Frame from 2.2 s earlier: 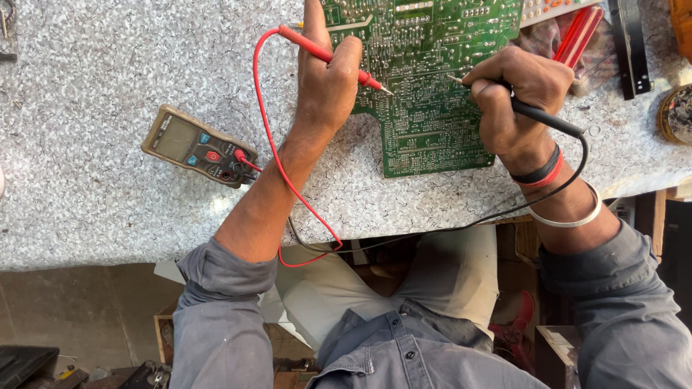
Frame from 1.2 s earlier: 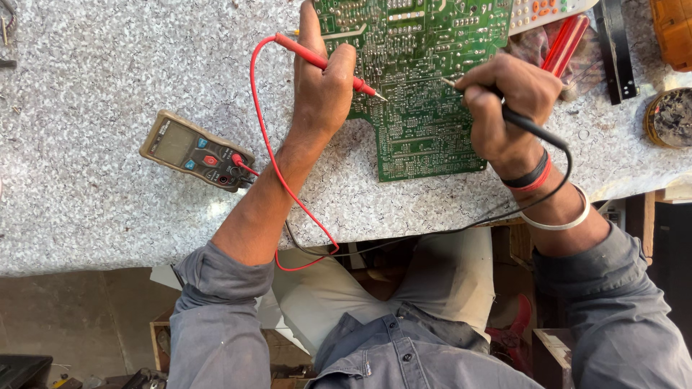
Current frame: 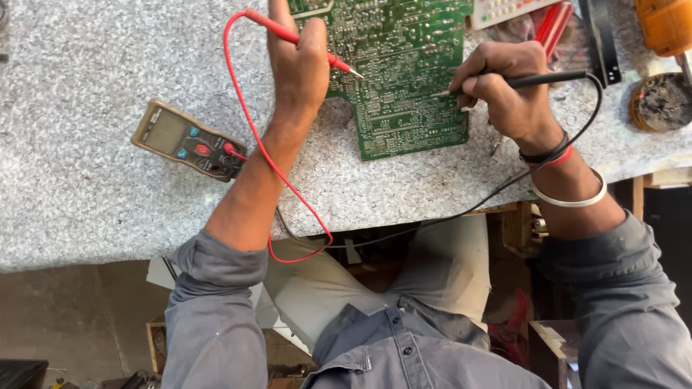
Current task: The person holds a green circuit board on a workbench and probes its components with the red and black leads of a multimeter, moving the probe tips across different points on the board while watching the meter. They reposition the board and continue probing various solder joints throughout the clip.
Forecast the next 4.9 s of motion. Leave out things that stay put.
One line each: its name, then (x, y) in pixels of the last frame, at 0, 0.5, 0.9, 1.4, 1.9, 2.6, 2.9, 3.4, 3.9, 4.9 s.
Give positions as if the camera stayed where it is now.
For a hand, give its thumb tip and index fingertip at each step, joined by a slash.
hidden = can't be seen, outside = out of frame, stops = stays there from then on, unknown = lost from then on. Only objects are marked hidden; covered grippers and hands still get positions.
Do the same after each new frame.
black multimeter probe: (512, 83) (494, 110) (488, 117) (496, 110) (495, 110) (494, 110) (486, 112) (483, 113) (489, 109) (487, 109)
left hand: (314, 28)/outside (318, 5)/(317, 21) (316, 31)/outside (316, 27)/outside (319, 26)/outside (320, 20)/outside (320, 20)/outside (322, 22)/outside (323, 26)/outside (325, 36)/outside
right hand: (477, 74)/(459, 84) (456, 104)/(446, 106) (456, 110)/(445, 111) (461, 104)/(449, 108) (458, 101)/(445, 104) (459, 99)/(450, 103) (456, 103)/(445, 105) stops

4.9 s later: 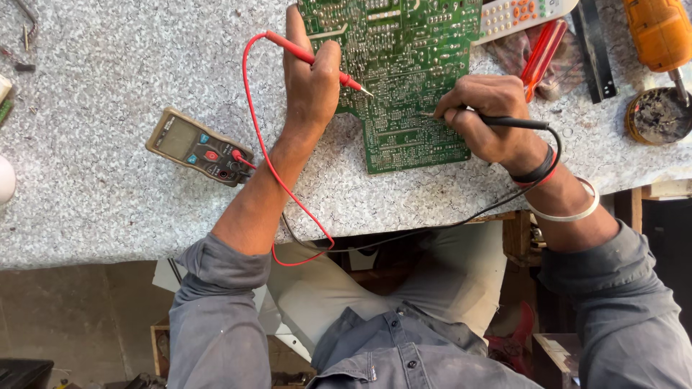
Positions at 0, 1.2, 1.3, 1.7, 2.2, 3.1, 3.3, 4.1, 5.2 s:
green circuit board: (396, 65) (388, 69) (387, 68) (391, 69) (386, 70) (386, 72) (390, 71) (393, 69) (377, 76)
red multimeter probe: (319, 65) (316, 67) (316, 67) (318, 66) (314, 68) (316, 69) (318, 67) (319, 66) (304, 71)
black multimeter probe: (487, 120) (471, 132) (470, 133) (473, 131) (466, 133) (472, 128) (469, 132) (477, 126) (459, 132)
left hand: (331, 50)/outside (326, 52)/(313, 4) (325, 52)/(319, 10) (328, 52)/(308, 2) (322, 54)/(319, 17) (326, 54)/(295, 6) (327, 54)/(319, 7) (328, 54)/(323, 8) (317, 57)/(304, 9)
right hand: (458, 112)/(445, 112) (446, 126)/(435, 122) (445, 125)/(433, 121) (448, 124)/(436, 121) (443, 127)/(429, 124) (448, 123)/(435, 121) (446, 124)/(435, 123) (453, 119)/(438, 117) (440, 127)/(425, 124)

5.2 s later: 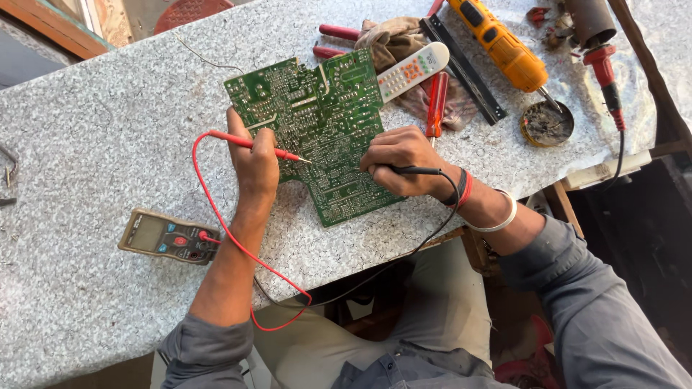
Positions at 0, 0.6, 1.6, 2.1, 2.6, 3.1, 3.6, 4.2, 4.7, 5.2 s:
green circuit board: (323, 137) (338, 128) (344, 127) (348, 130) (349, 130) (349, 130) (349, 130) (349, 130) (342, 127) (344, 122)
red multimeter probe: (259, 147) (273, 138) (280, 138) stops
black multimeter probe: (398, 169) (392, 147) (384, 132) (392, 127) (385, 138) (381, 148) (377, 149) (397, 143) (399, 146) (393, 148)
left hand: (267, 134)/(249, 99) (281, 126)/(244, 93) (287, 127)/(248, 93) (293, 128)/(254, 95) (292, 127)/(253, 95) (293, 125)/(255, 92) (293, 126)/(254, 96) (293, 126)/(254, 96) (284, 123)/(245, 88) (286, 125)/(247, 95)
right hand: (381, 168)/(369, 168) (370, 144)/(368, 132) (371, 136)/(362, 115) (373, 129)/(379, 120) (376, 143)/(371, 129) (375, 152)/(368, 138) (372, 155)/(360, 139) (388, 138)/(382, 130) (392, 143)/(384, 138) (386, 146)/(377, 139)

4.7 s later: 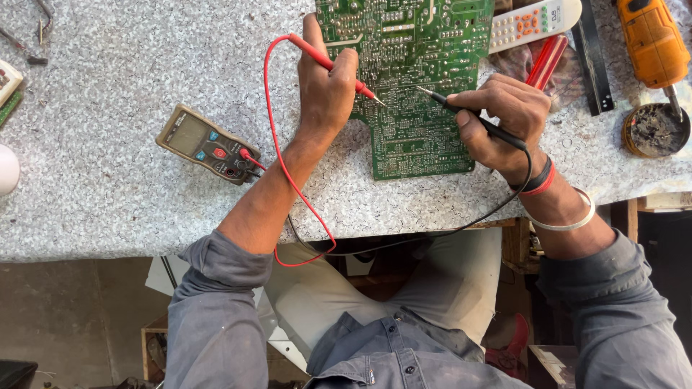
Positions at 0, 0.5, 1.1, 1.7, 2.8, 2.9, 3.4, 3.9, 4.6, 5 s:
black multimeter probe: (471, 116) (463, 116) (460, 111) (494, 83) (491, 112) (491, 116) (481, 121) (480, 125) (472, 135) (471, 134)
left hand: (347, 56)/(312, 3) (348, 59)/(312, 11) (354, 62)/(316, 13) (354, 61)/(317, 10) (352, 60)/(314, 10) (352, 63)/(315, 11) (352, 60)/(314, 13) stops
right hand: (464, 109)/(457, 101) (456, 111)/(449, 100) (450, 108)/(446, 95) (504, 88)/(490, 46) (478, 93)/(460, 88) (474, 95)/(457, 88) (464, 107)/(448, 98) (464, 110)/(446, 104) (454, 123)/(440, 118) (454, 123)/(439, 115)

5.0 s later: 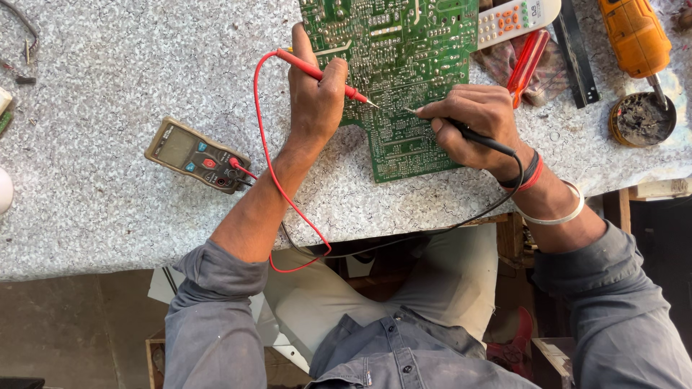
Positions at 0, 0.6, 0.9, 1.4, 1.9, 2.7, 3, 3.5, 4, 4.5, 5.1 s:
black multimeter probe: (461, 131) (476, 88) (474, 84) (473, 75) (473, 79) (474, 78) (473, 79) (474, 80) (463, 99) (457, 128) (455, 128)
right hand: (443, 121)/(427, 113) (463, 74)/(457, 54) (462, 72)/(459, 53) (459, 64)/(459, 38) (458, 66)/(458, 39) (461, 68)/(461, 41) (459, 70)/(459, 44) (459, 70)/(459, 44) (444, 83)/(441, 64) (439, 121)/(427, 111) (436, 120)/(424, 111)

